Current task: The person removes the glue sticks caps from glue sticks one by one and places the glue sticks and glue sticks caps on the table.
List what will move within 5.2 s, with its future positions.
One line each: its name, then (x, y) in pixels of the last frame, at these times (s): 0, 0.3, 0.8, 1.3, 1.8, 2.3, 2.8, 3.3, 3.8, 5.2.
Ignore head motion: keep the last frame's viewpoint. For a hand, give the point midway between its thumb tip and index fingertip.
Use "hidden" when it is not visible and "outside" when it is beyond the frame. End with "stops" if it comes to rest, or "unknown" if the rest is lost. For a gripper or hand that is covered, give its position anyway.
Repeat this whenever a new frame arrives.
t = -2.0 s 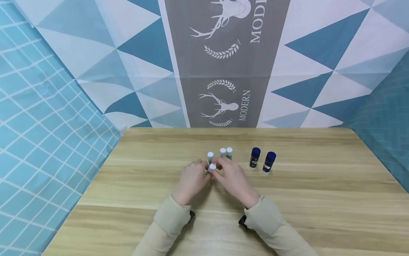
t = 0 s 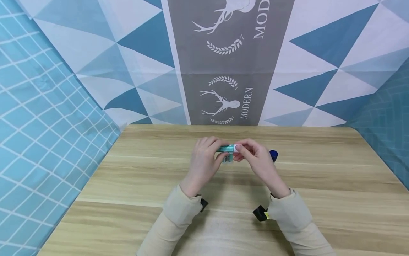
green glue stick: (225, 149) (225, 149) (225, 149) (224, 149) (224, 148) (225, 147) (225, 148) (224, 148) (224, 150) (228, 160)
white glue stick cap: (237, 148) (237, 149) (238, 148) (239, 148) (240, 147) (242, 146) (241, 146) (240, 147) (241, 148) (241, 160)
left hand: (226, 149) (226, 150) (226, 149) (225, 150) (224, 149) (225, 145) (226, 149) (225, 148) (223, 152) (225, 163)
right hand: (232, 146) (232, 147) (232, 147) (232, 147) (234, 147) (235, 146) (234, 146) (233, 147) (234, 149) (234, 163)

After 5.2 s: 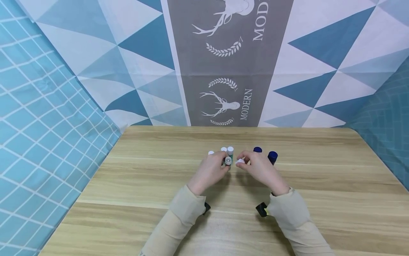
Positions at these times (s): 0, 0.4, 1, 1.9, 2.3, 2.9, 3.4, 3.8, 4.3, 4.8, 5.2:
green glue stick: (228, 161) (228, 163) (228, 167) (228, 169) stops
white glue stick cap: (241, 161) (240, 163) (240, 168) (236, 175) stops
left hand: (225, 164) (225, 166) (226, 168) (225, 169) (226, 170) (226, 170) (226, 166) (221, 159) (209, 154) (207, 157) (208, 160)
right hand: (234, 164) (233, 165) (234, 169) (234, 173) (234, 173) (235, 172) (235, 168) (234, 164) (229, 158) (218, 153) (212, 152)

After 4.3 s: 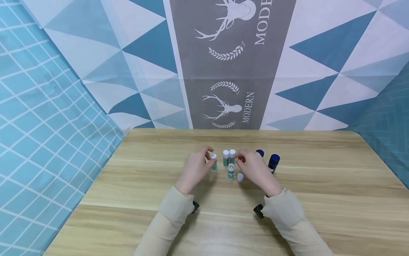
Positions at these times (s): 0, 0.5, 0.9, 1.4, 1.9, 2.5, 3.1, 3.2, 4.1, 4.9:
green glue stick: (214, 165) (214, 165) (214, 165) (213, 165) (213, 166) (214, 161) (221, 157) (222, 156) (227, 157) (227, 157)
white glue stick cap: (213, 156) (214, 157) (214, 157) (213, 157) (213, 158) (218, 157) (228, 155) (230, 156) (237, 156) (238, 157)
left hand: (211, 156) (209, 160) (210, 162) (210, 165) (209, 165) (212, 163) (220, 158) (221, 158) (228, 158) (229, 159)
right hand: (232, 160) (221, 155) (214, 154) (210, 157) (209, 158) (213, 159) (225, 157) (228, 157) (232, 157) (233, 158)

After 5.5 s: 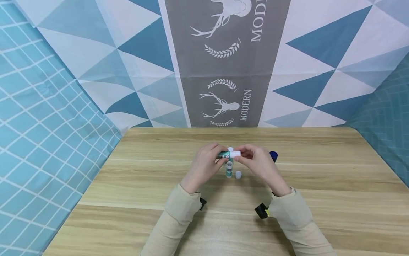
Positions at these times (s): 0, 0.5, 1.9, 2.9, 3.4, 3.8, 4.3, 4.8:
green glue stick: (224, 154) (224, 154) (222, 156) (221, 163) (220, 167) stops
white glue stick cap: (236, 154) (237, 153) (245, 158) (245, 171) (246, 173) stops
left hand: (225, 156) (224, 156) (220, 157) (220, 164) (218, 168) (216, 170) (215, 171) (211, 165)
right hand: (231, 156) (232, 155) (241, 159) (243, 172) (244, 175) (244, 174) (244, 176) (242, 171)

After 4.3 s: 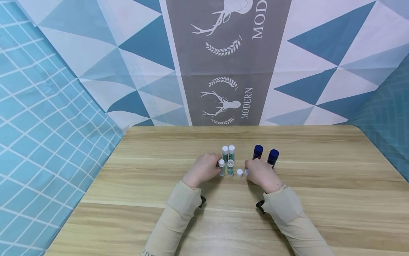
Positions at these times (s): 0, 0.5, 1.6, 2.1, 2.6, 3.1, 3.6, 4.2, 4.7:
green glue stick: (225, 157) (225, 157) (225, 156) (224, 157) (221, 154) (217, 150) (220, 149) (223, 151) (223, 151)
white glue stick cap: (225, 149) (225, 149) (225, 149) (225, 149) (224, 148) (225, 147) (232, 148) (237, 150) (237, 150)
left hand: (216, 169) (212, 164) (221, 156) (222, 157) (220, 155) (218, 152) (221, 151) (225, 152) (225, 152)
right hand: (246, 175) (244, 169) (224, 149) (221, 150) (220, 150) (224, 148) (231, 150) stops

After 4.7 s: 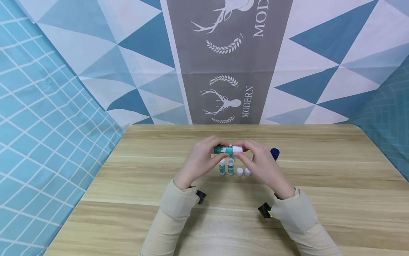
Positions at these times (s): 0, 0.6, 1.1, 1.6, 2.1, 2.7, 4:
white glue stick cap: (238, 149) (238, 149) (238, 148) (238, 148) (238, 148) (244, 145) (250, 147)
left hand: (226, 151) (225, 151) (225, 150) (224, 150) (224, 150) (220, 148) (218, 146)
right hand: (229, 151) (230, 150) (231, 149) (230, 149) (230, 150) (236, 146) (243, 149)

